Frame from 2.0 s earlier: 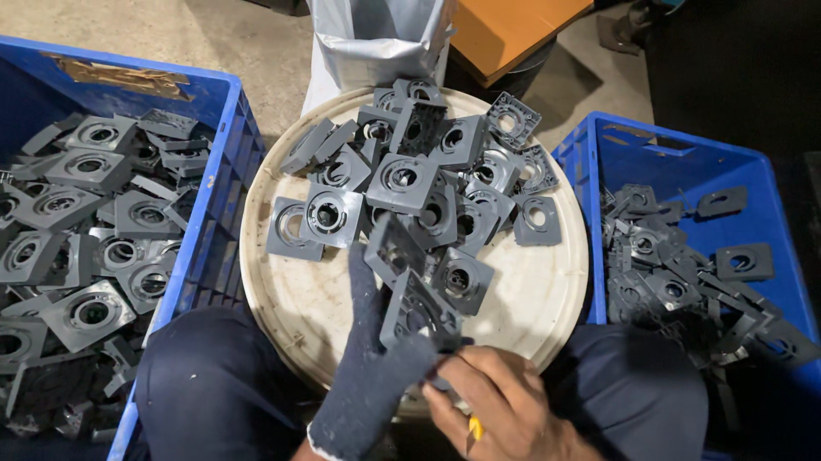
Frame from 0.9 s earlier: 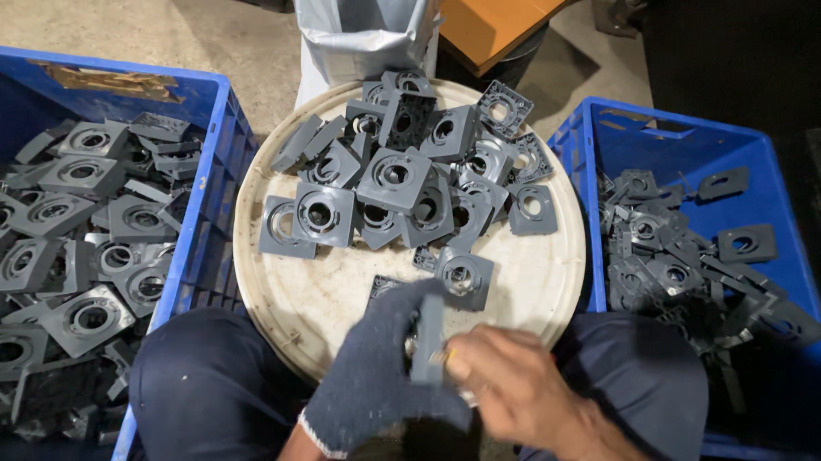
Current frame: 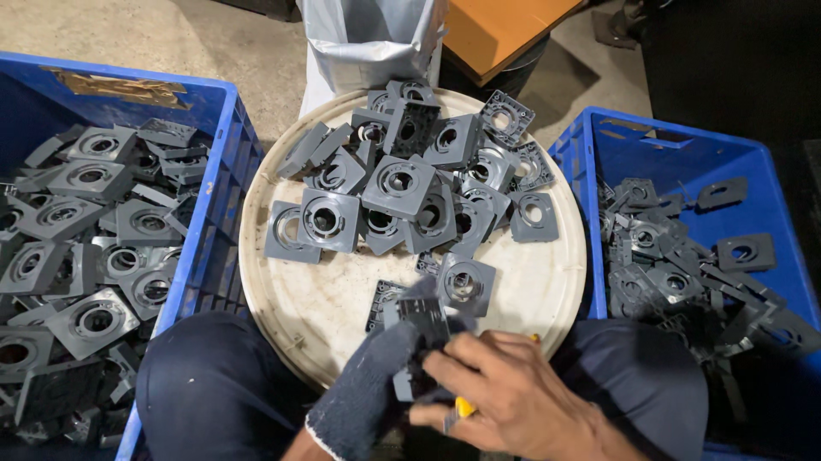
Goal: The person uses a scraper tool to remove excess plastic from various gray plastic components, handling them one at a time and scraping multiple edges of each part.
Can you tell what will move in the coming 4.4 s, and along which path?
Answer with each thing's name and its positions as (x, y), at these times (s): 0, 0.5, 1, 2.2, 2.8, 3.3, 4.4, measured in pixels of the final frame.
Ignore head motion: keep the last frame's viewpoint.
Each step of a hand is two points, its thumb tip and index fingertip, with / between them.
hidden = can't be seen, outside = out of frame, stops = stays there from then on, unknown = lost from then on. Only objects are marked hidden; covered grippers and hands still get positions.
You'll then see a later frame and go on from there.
yellow-handled scraper knife: (464, 406) (480, 314) (466, 349) (500, 368) (483, 311) (477, 333) (496, 322)
gray square plastic part: (421, 343) (436, 348) (437, 350) (452, 352) (424, 325) (426, 336) (135, 114)
gray square plastic part: (387, 301) (387, 301) (387, 301) (387, 301) hidden hidden (410, 314)
left hand: (420, 345)/(430, 285) (472, 425)/(447, 289) (470, 437)/(447, 292) (475, 431)/(447, 281) (405, 308)/(403, 265) (411, 318)/(407, 279) (423, 327)/(384, 276)
right hand: (426, 410)/(436, 352) (487, 324)/(478, 311) (484, 365)/(469, 347) (476, 379)/(461, 365) (491, 329)/(483, 294) (439, 381)/(478, 326) (445, 339)/(435, 314)

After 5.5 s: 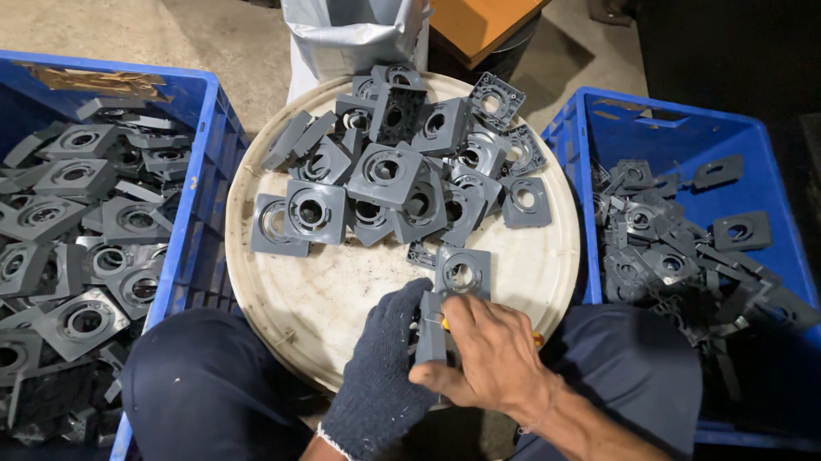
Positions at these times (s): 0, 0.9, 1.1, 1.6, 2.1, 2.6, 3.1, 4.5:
yellow-handled scraper knife: (452, 324) (451, 331) (460, 340) (464, 391) (472, 307) (455, 321) (463, 327) (469, 329)
gray square plastic part: (431, 330) (431, 324) (432, 321) (420, 336) (427, 341) (426, 342) (438, 357) (421, 335)
left hand: (451, 360)/(425, 285) (456, 344)/(415, 274) (456, 335)/(415, 267) (398, 305)/(428, 300) (462, 398)/(439, 280) (449, 380)/(429, 275) (454, 373)/(440, 279) (407, 314)/(404, 275)
right hand: (415, 373)/(453, 319) (417, 356)/(456, 330) (425, 358)/(452, 342) (435, 384)/(445, 350) (480, 317)/(471, 305) (469, 348)/(453, 328) (471, 340)/(463, 330) (438, 387)/(474, 324)

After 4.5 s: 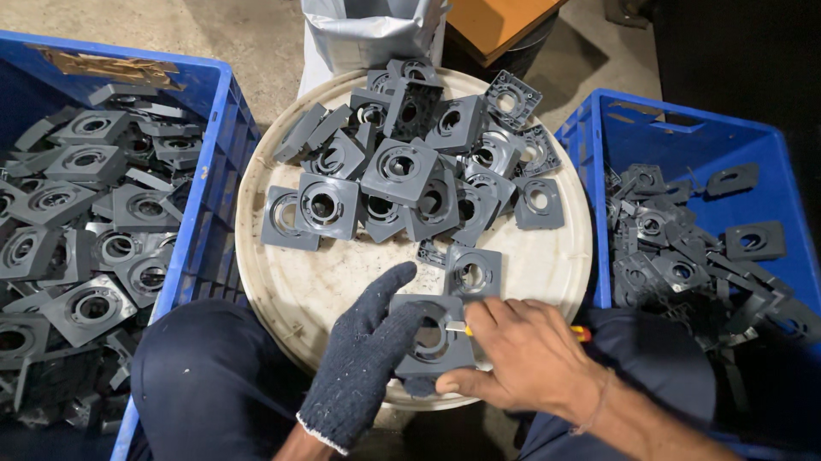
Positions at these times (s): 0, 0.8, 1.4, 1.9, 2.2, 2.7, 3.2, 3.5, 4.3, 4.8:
yellow-handled scraper knife: (477, 329) (474, 296) (514, 304) (473, 311) (461, 319) (463, 317) (474, 340) (494, 340) (454, 331) (452, 378)
gray square plastic part: (428, 334) (133, 208) stops
gray square plastic part: (472, 273) (465, 262) (437, 324) (435, 326) (443, 331) (442, 324) (440, 324) (447, 305) (431, 333) (430, 342)
left hand: (416, 312)/(413, 272) (390, 294)/(375, 246) (470, 365)/(441, 267) (460, 368)/(431, 274) (457, 366)/(432, 280) (451, 364)/(428, 277) (450, 364)/(424, 271) (458, 371)/(417, 266) (463, 391)/(431, 266) (459, 381)/(428, 266)
right hand: (444, 386)/(482, 325) (472, 305)/(462, 270) (473, 304)/(481, 281) (462, 332)/(470, 304) (433, 375)/(466, 312) (436, 369)/(470, 324) (441, 351)/(474, 353) (459, 340)/(471, 328) (471, 345)/(457, 328) (472, 378)/(461, 358)

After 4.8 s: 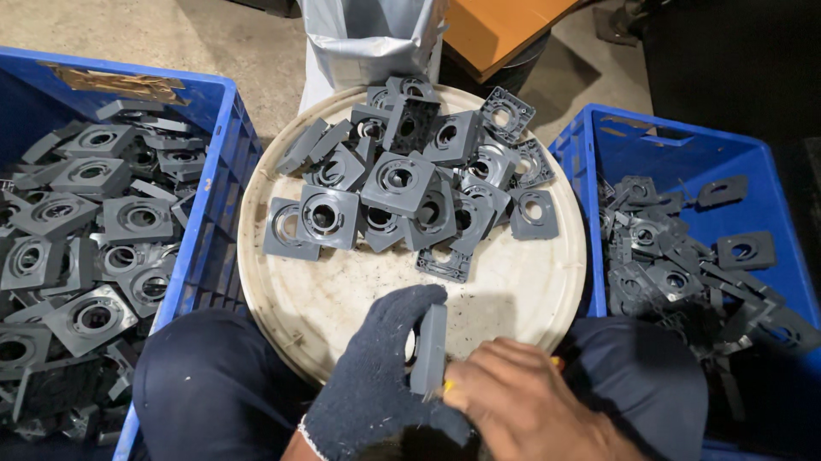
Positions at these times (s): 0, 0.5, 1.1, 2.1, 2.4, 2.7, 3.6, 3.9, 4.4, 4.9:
yellow-handled scraper knife: (450, 385) (454, 387) (476, 375) (473, 326) (471, 356) (499, 259) (467, 377) (503, 296) (461, 323) (450, 351)
gray square plastic part: (428, 350) (431, 355) (439, 353) (426, 339) (419, 335) (132, 197) hidden hidden hidden hidden
gray square plastic part: (398, 182) (398, 182) (398, 182) (398, 182) (398, 182) (398, 182) (417, 310) (399, 315) (429, 332) (424, 332)
left hand: (457, 388)/(426, 275) (456, 376)/(429, 272) (456, 365)/(431, 269) (409, 315)/(406, 277) (404, 317)/(392, 280) (174, 272)/(232, 232) (430, 347)/(429, 285) (430, 354)/(413, 266) (459, 378)/(427, 279) (463, 374)/(428, 281)
right hand: (470, 386)/(459, 366) (470, 392)/(461, 371) (468, 395)/(466, 381) (449, 385)/(474, 317) (443, 380)/(479, 345) (472, 260)/(489, 264) (434, 395)/(415, 304) (473, 311)/(473, 262) (442, 366)/(459, 318) (416, 364)/(457, 352)

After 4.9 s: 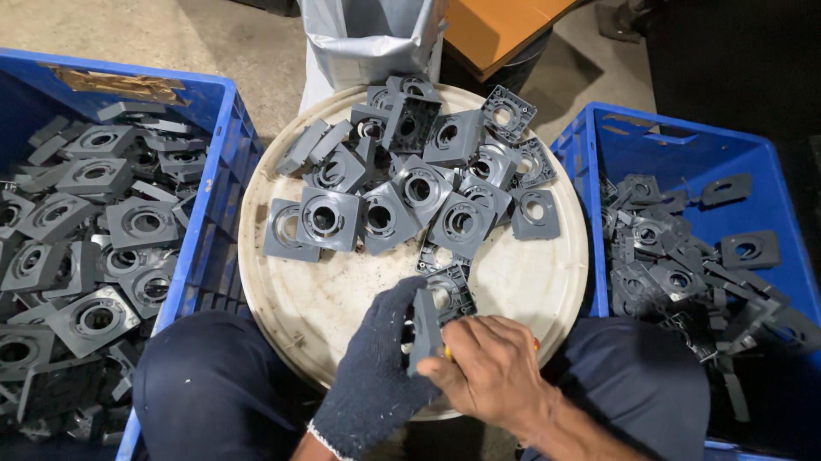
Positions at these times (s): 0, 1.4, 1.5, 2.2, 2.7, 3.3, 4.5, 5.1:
yellow-handled scraper knife: (450, 352) (446, 371) (443, 390) (472, 327) (493, 351) (490, 316) (472, 298) (481, 320)
gray square plastic part: (425, 333) (428, 348) (425, 347) (439, 364) (448, 365) (422, 328) (29, 186) (29, 186)
gray square plastic part: (448, 295) (448, 295) (448, 295) (448, 295) (448, 295) (448, 295) (430, 310) (434, 318)
left hand: (463, 376)/(429, 282) (460, 398)/(434, 284) (457, 395)/(431, 283) (458, 388)/(439, 284) (457, 385)/(442, 283) (404, 307)/(404, 268) (383, 307)/(370, 259) (439, 329)/(395, 262)
right hand: (417, 366)/(458, 353) (473, 377)/(452, 355) (469, 394)/(448, 371) (483, 341)/(474, 328) (475, 370)/(462, 363) (485, 336)/(484, 308) (464, 305)/(470, 294) (474, 318)/(465, 301)

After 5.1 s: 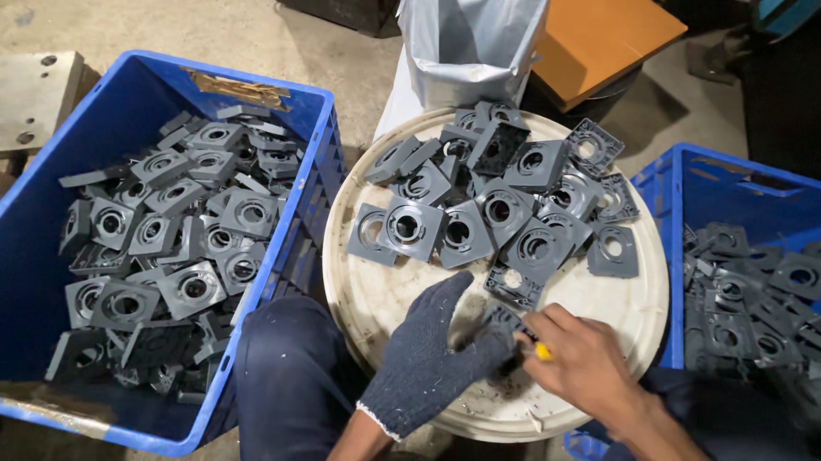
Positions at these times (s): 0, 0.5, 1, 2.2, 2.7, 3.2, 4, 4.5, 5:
yellow-handled scraper knife: (541, 350) (559, 327) (528, 352) (503, 387) (528, 333) (539, 405) (544, 330) (522, 351) (516, 374)
gray square plastic part: (504, 338) (471, 336) (498, 357) (491, 348) (506, 366) (489, 344) (479, 334) (507, 361) (499, 352)
left hand: (502, 351)/(463, 277) (508, 406)/(484, 279) (514, 413)/(493, 299) (520, 434)/(495, 301) outside/(518, 311) (513, 410)/(493, 302) (516, 398)/(477, 278) (514, 413)/(498, 304) (515, 401)/(491, 299)
right hand: (534, 347)/(526, 327) (531, 350)/(547, 300) (502, 406)/(526, 338) (513, 382)/(509, 369) (537, 340)/(526, 333) (510, 422)/(508, 378) (537, 345)/(541, 310) (493, 405)/(527, 349) (490, 390)/(523, 367)

